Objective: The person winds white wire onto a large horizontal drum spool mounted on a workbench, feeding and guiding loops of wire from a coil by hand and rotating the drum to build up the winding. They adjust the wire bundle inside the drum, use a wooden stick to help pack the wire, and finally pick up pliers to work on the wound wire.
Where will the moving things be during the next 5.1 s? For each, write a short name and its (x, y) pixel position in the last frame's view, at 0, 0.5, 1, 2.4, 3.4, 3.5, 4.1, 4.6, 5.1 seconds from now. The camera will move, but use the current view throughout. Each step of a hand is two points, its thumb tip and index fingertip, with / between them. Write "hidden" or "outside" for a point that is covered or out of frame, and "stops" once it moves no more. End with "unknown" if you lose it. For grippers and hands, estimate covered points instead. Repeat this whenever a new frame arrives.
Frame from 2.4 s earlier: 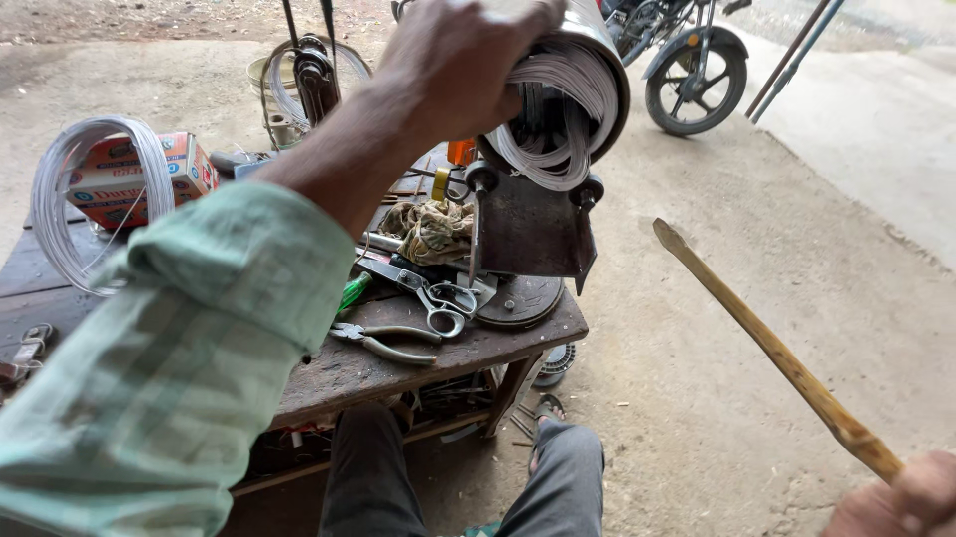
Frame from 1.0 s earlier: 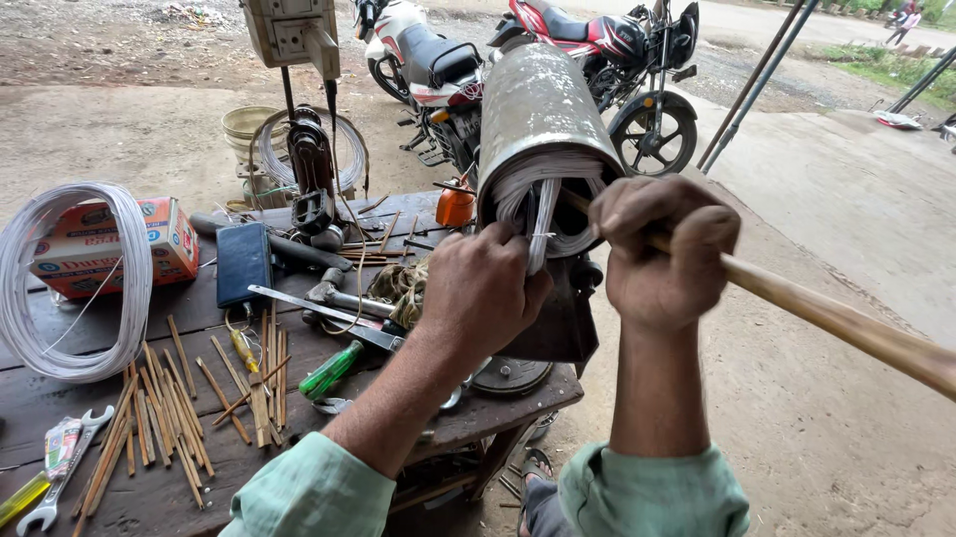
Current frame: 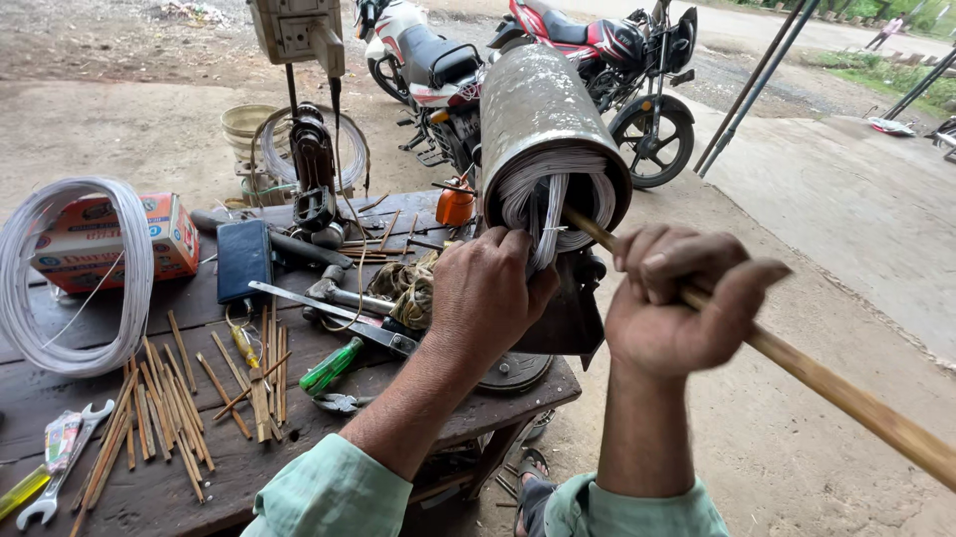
long wooden stick: (732, 321) (676, 379) (707, 303) (698, 351) (671, 348) (690, 316) (740, 377) (717, 382) (701, 377)
left hand: (553, 276)/(521, 254) (561, 280)/(526, 256) (552, 278)/(521, 255) (552, 276)/(520, 242) (558, 275)/(530, 256) (563, 272)/(530, 266) (551, 282)/(506, 265) (538, 286)/(506, 268) (546, 288)/(516, 267)
right hand: (793, 285)/(674, 286) (768, 371)/(651, 372) (740, 250)/(649, 261) (699, 280)/(626, 297) (721, 325)/(650, 327) (734, 285)/(657, 295) (824, 373)/(711, 352) (842, 412)/(694, 377) (842, 392)/(694, 382)

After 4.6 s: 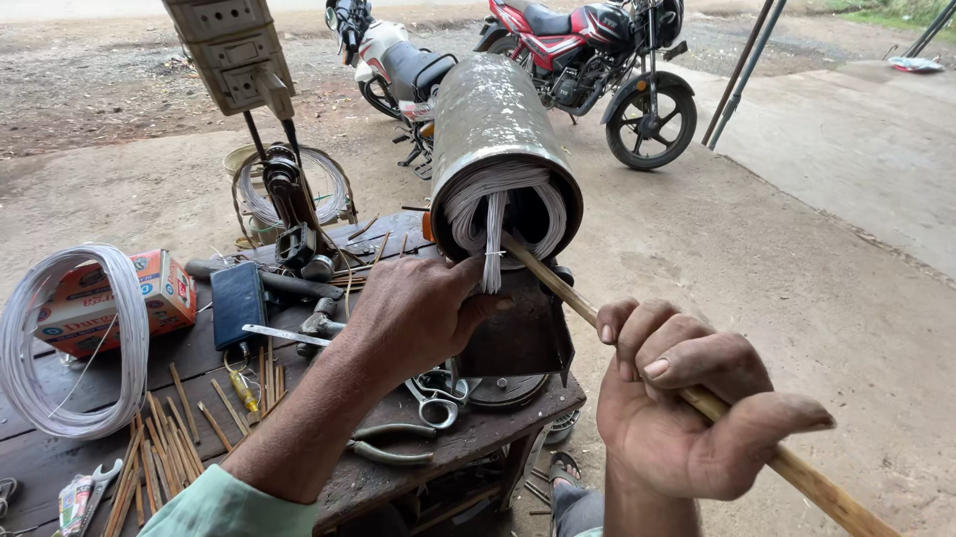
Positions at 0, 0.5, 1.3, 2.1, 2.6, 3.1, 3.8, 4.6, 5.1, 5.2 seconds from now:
long wooden stick: (690, 392) (668, 388) (768, 505) (371, 385) stops
left hand: (504, 303)/(472, 288) (512, 305)/(480, 286) (405, 376)/(395, 315) (275, 449)/(277, 419) (441, 270)/(424, 218) (517, 185)/(517, 143) (468, 299)/(481, 239) (453, 235)/(437, 159) (457, 201)/(445, 123) (455, 201)/(441, 127)
right hand: (829, 415)/(664, 389) (821, 395)/(661, 396) outside (378, 431)/(380, 409) (518, 231)/(579, 166) (547, 208)/(566, 148) (521, 305)/(527, 262) (502, 286)/(518, 251) (495, 286)/(516, 250) (491, 283)/(512, 247)

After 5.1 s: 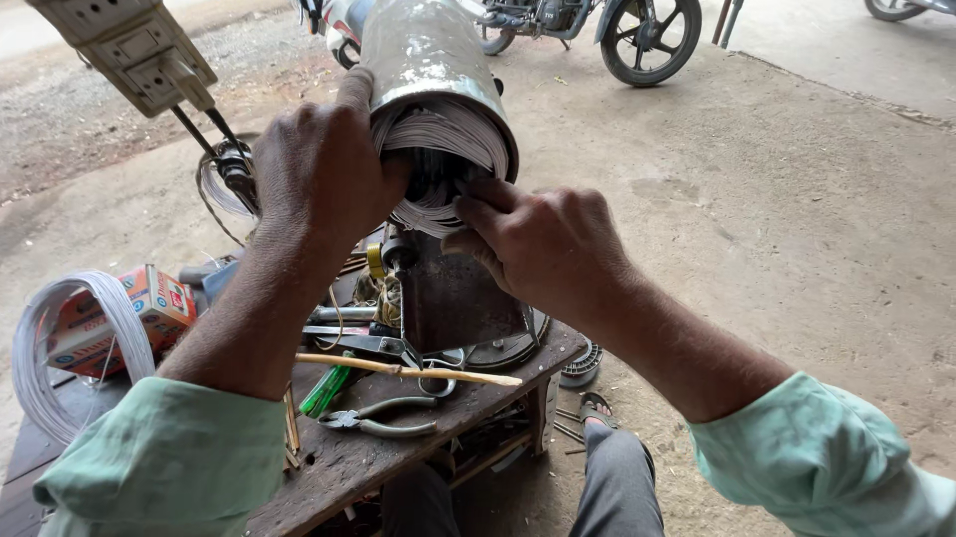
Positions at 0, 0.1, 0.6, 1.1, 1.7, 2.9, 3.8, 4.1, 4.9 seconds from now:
left hand: (399, 166)/(365, 80) (398, 165)/(363, 86) (426, 214)/(405, 158) (449, 242)/(426, 200) (406, 227)/(414, 192) (411, 227)/(409, 212) (392, 232)/(395, 211) (411, 228)/(418, 210) (430, 246)/(427, 220)
right hand: (445, 251)/(465, 208) (442, 249)/(461, 206) (455, 244)/(465, 203) (459, 240)/(472, 216) (448, 238)/(446, 210) (472, 230)/(414, 191) (451, 230)/(415, 191) (465, 229)/(417, 190) (472, 235)/(430, 193)

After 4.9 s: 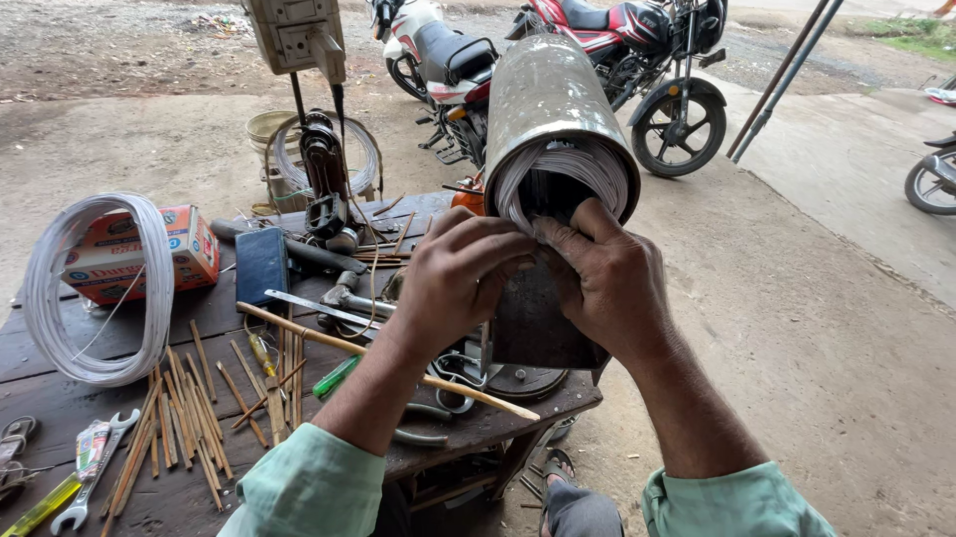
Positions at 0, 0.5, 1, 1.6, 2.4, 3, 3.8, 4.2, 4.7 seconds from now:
white wire winding bundle: (562, 191) (565, 191) (566, 184) (583, 185) (564, 194) (561, 190) (574, 197) (566, 196) (563, 194)
left hand: (523, 265)/(534, 240) (511, 246)/(514, 223) (532, 220)/(525, 213) (538, 241)/(529, 232) (518, 264)/(523, 246) (376, 326)/(373, 321) (529, 224)/(491, 130) (531, 240)/(501, 150) (530, 254)/(526, 207)
right hand: (558, 266)/(538, 217) (554, 242)/(553, 224) (566, 233)/(565, 218) (573, 239)/(570, 222) (533, 275)/(546, 222) (577, 237)/(585, 222) (558, 262)/(639, 147) (550, 259)/(656, 170) (568, 255)/(553, 226)

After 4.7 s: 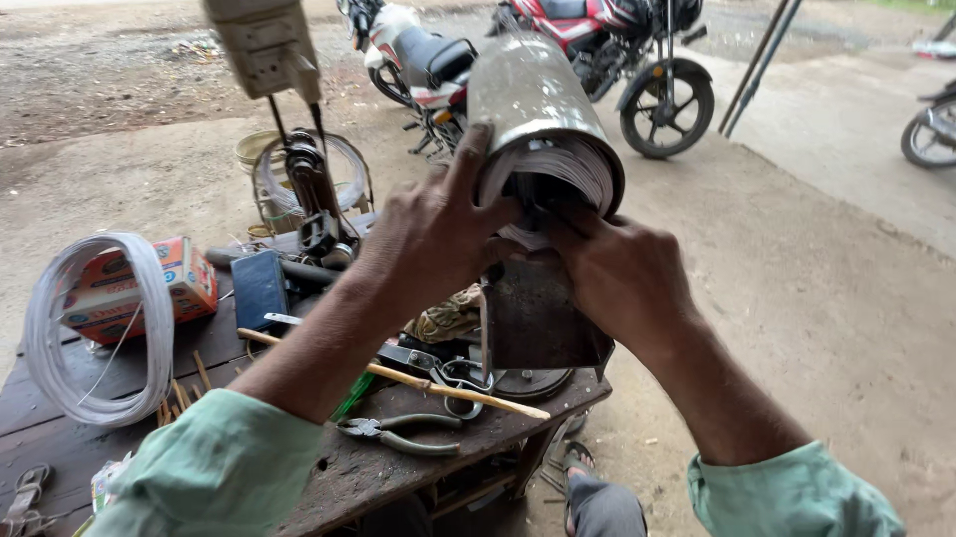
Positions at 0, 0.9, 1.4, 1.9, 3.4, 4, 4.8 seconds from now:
grey metal drum (motor stator): (538, 131) (535, 136) (540, 161) (542, 186) (551, 176) stops
rusty swivelling metal cradle stand: (541, 316) (531, 308) (531, 263) (557, 348) stops
white wire winding bundle: (548, 191) (538, 190) (685, 206) (559, 260) (570, 257) stops
left hand: (520, 254)/(512, 207) (491, 347)/(443, 238) (366, 187)/(319, 153) (485, 300)/(438, 217) (507, 308)/(503, 266) (539, 378)/(518, 334) (518, 375)/(490, 336)
right hand: (559, 251)/(542, 223) (610, 252)/(624, 246) (833, 400)/(833, 392) (646, 370)/(660, 341) (565, 341)/(569, 276) (560, 362)/(586, 331) (538, 388)/(567, 359)

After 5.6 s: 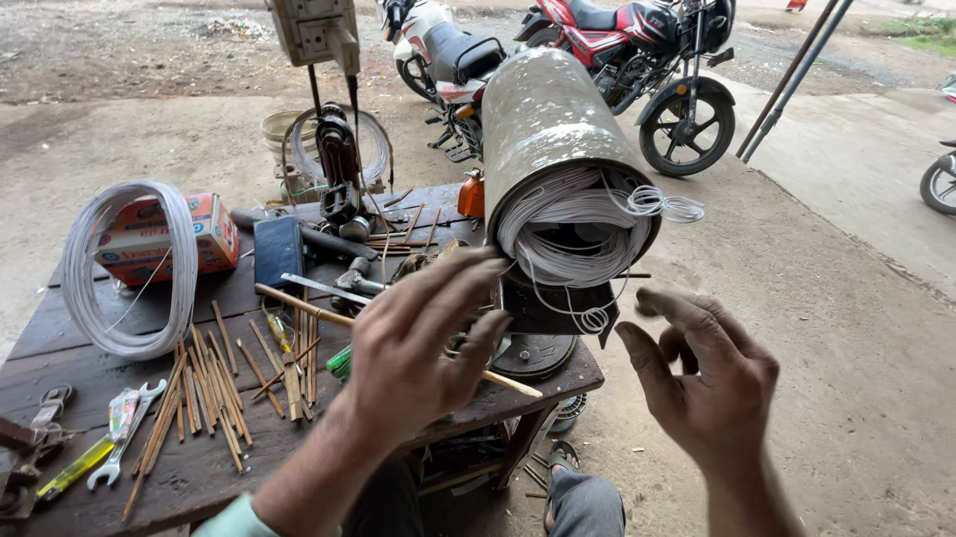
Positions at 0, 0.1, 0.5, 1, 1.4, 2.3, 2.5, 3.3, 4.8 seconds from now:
left hand: (497, 315)/(493, 274) (509, 303)/(544, 261) (521, 283)/(522, 245) (541, 275)/(541, 263) (522, 283)/(512, 281) (545, 295)/(545, 266) (526, 288)/(533, 275) (526, 295)/(534, 271) (542, 312)/(550, 273)
right hand: (617, 328)/(630, 305) (607, 312)/(619, 281) (593, 290)/(591, 252) (577, 290)/(573, 253) (584, 303)/(579, 263) (576, 303)/(576, 263) (579, 299)/(574, 266) (580, 292)/(574, 266) (584, 308)/(576, 279)

